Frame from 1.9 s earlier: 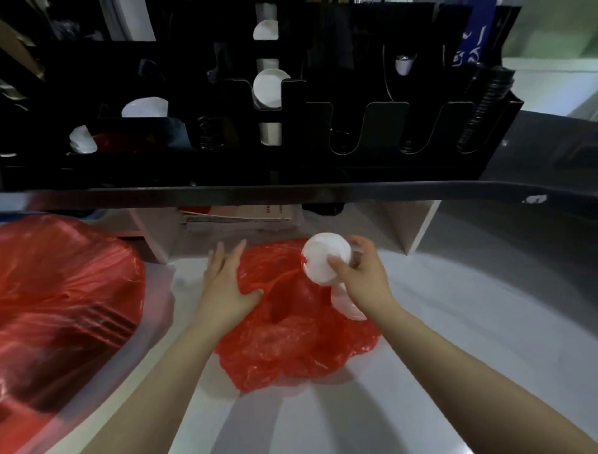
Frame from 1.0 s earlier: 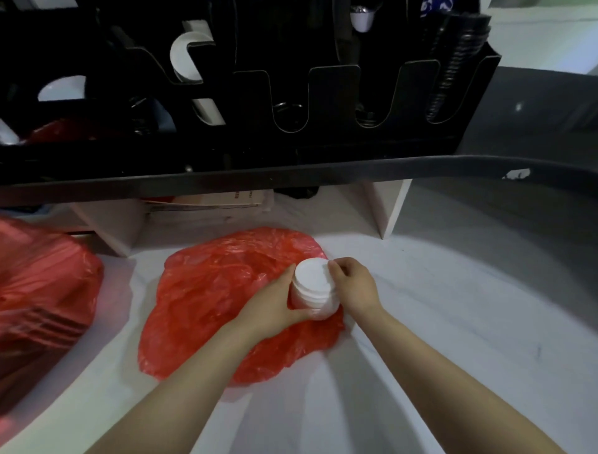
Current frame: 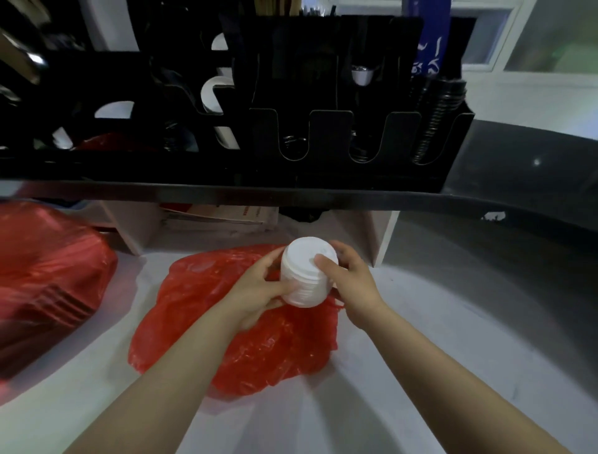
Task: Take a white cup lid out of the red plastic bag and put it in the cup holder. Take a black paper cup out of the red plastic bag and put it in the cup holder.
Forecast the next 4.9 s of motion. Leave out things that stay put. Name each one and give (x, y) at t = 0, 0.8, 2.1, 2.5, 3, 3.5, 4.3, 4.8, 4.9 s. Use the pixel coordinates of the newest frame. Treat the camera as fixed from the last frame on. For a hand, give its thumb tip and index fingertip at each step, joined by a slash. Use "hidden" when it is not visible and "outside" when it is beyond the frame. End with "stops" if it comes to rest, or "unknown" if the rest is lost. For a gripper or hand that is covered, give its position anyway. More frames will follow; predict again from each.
stack of white cup lids: (307, 271) (108, 189) (107, 90) (104, 93) stops
large red plastic bag: (49, 271) (49, 271) (49, 271) (49, 271) (49, 271) (49, 271) outside outside outside
left hand: (304, 286)/(293, 247) (85, 178)/(90, 157) (81, 89)/(97, 80) (84, 98)/(98, 81) (78, 106)/(79, 80) (45, 127)/(41, 84) outside outside outside
right hand: (315, 256)/(324, 242) (99, 204)/(113, 159) (92, 112)/(111, 63) (100, 97)/(117, 67) (101, 99)/(106, 79) (56, 115)/(61, 74) outside (10, 293)/outside (38, 288)/(21, 294)

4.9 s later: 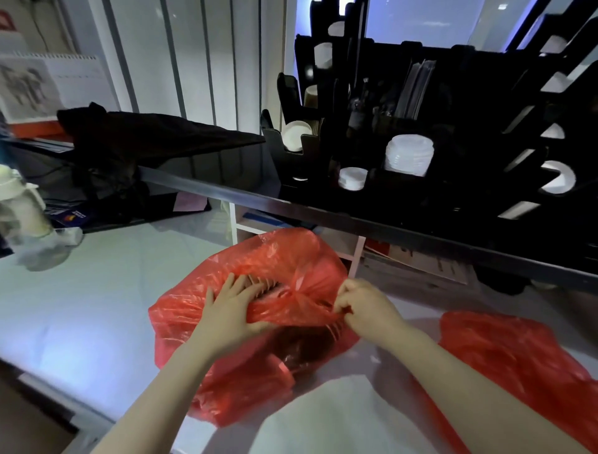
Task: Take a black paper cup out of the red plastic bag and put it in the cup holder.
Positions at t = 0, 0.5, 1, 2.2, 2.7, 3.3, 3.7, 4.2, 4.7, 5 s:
large red plastic bag: (257, 323) (271, 330) (274, 330) (274, 331) (273, 337) (269, 203) stops
stack of black paper cups: hidden (333, 326) (333, 326) (326, 318) (323, 317) (364, 271) (356, 227) (318, 146) (248, 70) (254, 62)
left hand: (275, 320)/(264, 276) (257, 314)/(246, 318) (256, 374)/(249, 380) (270, 372)/(278, 342) (270, 342)/(281, 319) (328, 306)/(322, 263) (318, 251)/(306, 224) (286, 168)/(269, 131) (236, 83)/(211, 31) (245, 72)/(222, 13)
right hand: (346, 312)/(330, 313) (385, 338)/(376, 335) (360, 326)/(341, 315) (332, 317)/(343, 303) (330, 327)/(341, 304) (369, 275)/(387, 259) (372, 224)/(388, 212) (339, 148)/(348, 140) (315, 125)/(313, 113) (324, 104)/(310, 111)

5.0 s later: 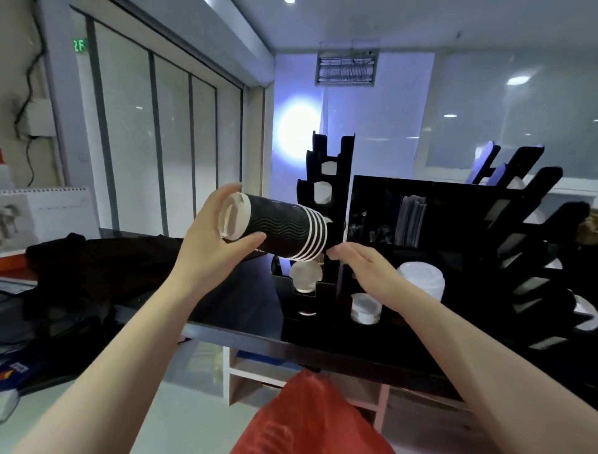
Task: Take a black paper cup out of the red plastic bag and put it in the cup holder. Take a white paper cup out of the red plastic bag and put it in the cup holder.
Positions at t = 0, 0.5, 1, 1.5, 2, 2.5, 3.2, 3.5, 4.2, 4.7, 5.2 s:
large red plastic bag: (308, 419) (308, 419) (308, 419) (308, 419) (308, 419) outside outside outside outside outside outside
stack of black paper cups: (276, 227) (296, 240) (306, 263) (307, 277) stops
left hand: (263, 233)/(242, 183) (285, 241)/(280, 190) (299, 270)/(305, 223) (300, 285)/(306, 234) (261, 453)/(258, 401) outside outside outside outside outside outside
right hand: (338, 249)/(323, 256) (362, 279)/(322, 262) (351, 291)/(336, 267) (362, 295)/(344, 273) (377, 423)/(355, 429) outside outside outside outside outside outside

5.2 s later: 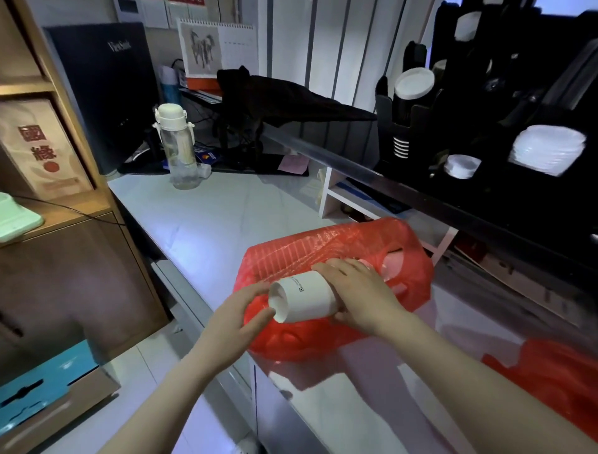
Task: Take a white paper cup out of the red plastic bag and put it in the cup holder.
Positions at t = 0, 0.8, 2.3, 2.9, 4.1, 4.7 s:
large red plastic bag: (336, 286) (335, 299) (333, 254) hidden hidden hidden
stack of white paper cups: (329, 290) (303, 304) (308, 104) (311, 5) outside outside
left hand: (277, 306)/(279, 285) (227, 308)/(227, 287) (200, 101)/(212, 100) outside/(232, 11) outside outside
right hand: (331, 315)/(314, 265) (413, 296)/(408, 276) (427, 146)/(419, 124) (433, 42)/(431, 5) outside (511, 6)/outside

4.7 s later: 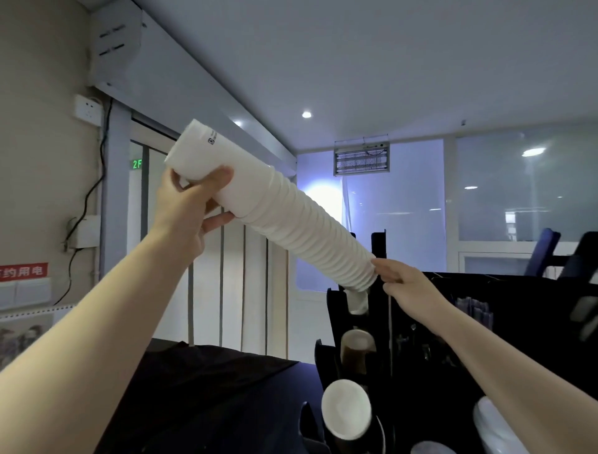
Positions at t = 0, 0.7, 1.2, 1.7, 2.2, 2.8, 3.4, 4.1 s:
stack of white paper cups: (273, 206) (282, 174) (310, 170) (331, 166) (473, 211) outside outside outside
left hand: (229, 172)/(205, 156) (251, 146)/(221, 126) (298, 141)/(267, 125) (287, 134)/(260, 123) (380, 186)/(361, 181) outside outside outside
right hand: (388, 290)/(371, 261) (377, 255)/(368, 222) (388, 261)/(378, 231) (432, 242)/(428, 210) outside outside outside outside

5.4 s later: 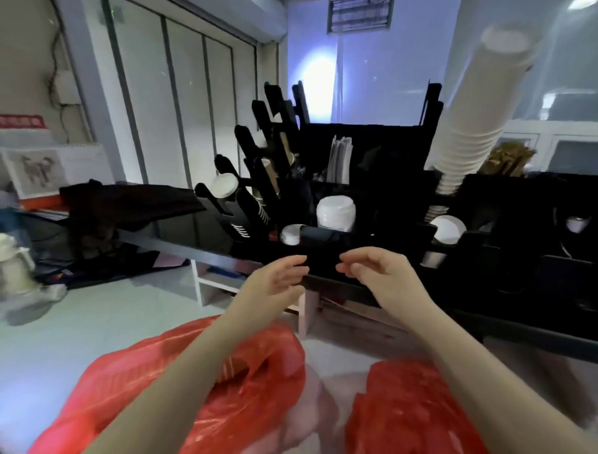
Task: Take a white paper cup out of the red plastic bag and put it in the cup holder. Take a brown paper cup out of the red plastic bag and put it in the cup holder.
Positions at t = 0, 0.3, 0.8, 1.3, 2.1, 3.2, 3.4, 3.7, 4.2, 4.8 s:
large red plastic bag: (178, 393) (178, 393) (173, 405) (166, 392) (183, 367) (162, 386) (165, 388) (162, 396) stops
stack of brown paper cups: (201, 374) (201, 374) (201, 374) (201, 374) (196, 359) (183, 382) (182, 384) (187, 386) (162, 357) (185, 270)
left hand: (302, 288)/(307, 256) (165, 343)/(181, 328) (106, 427)/(129, 358) (76, 389)/(76, 365) (106, 373)/(103, 361) (82, 382)/(84, 371) (91, 389)/(93, 392) (104, 390)/(100, 390) (72, 364)/(73, 353) (94, 302)/(106, 299)
right hand: (352, 267)/(339, 260) (259, 309)/(239, 306) (237, 375)/(243, 348) (234, 371)/(243, 336) (251, 362)/(245, 330) (265, 363)/(261, 349) (263, 373)/(261, 363) (286, 386)/(282, 383) (240, 367)/(234, 347) (193, 265)/(231, 231)

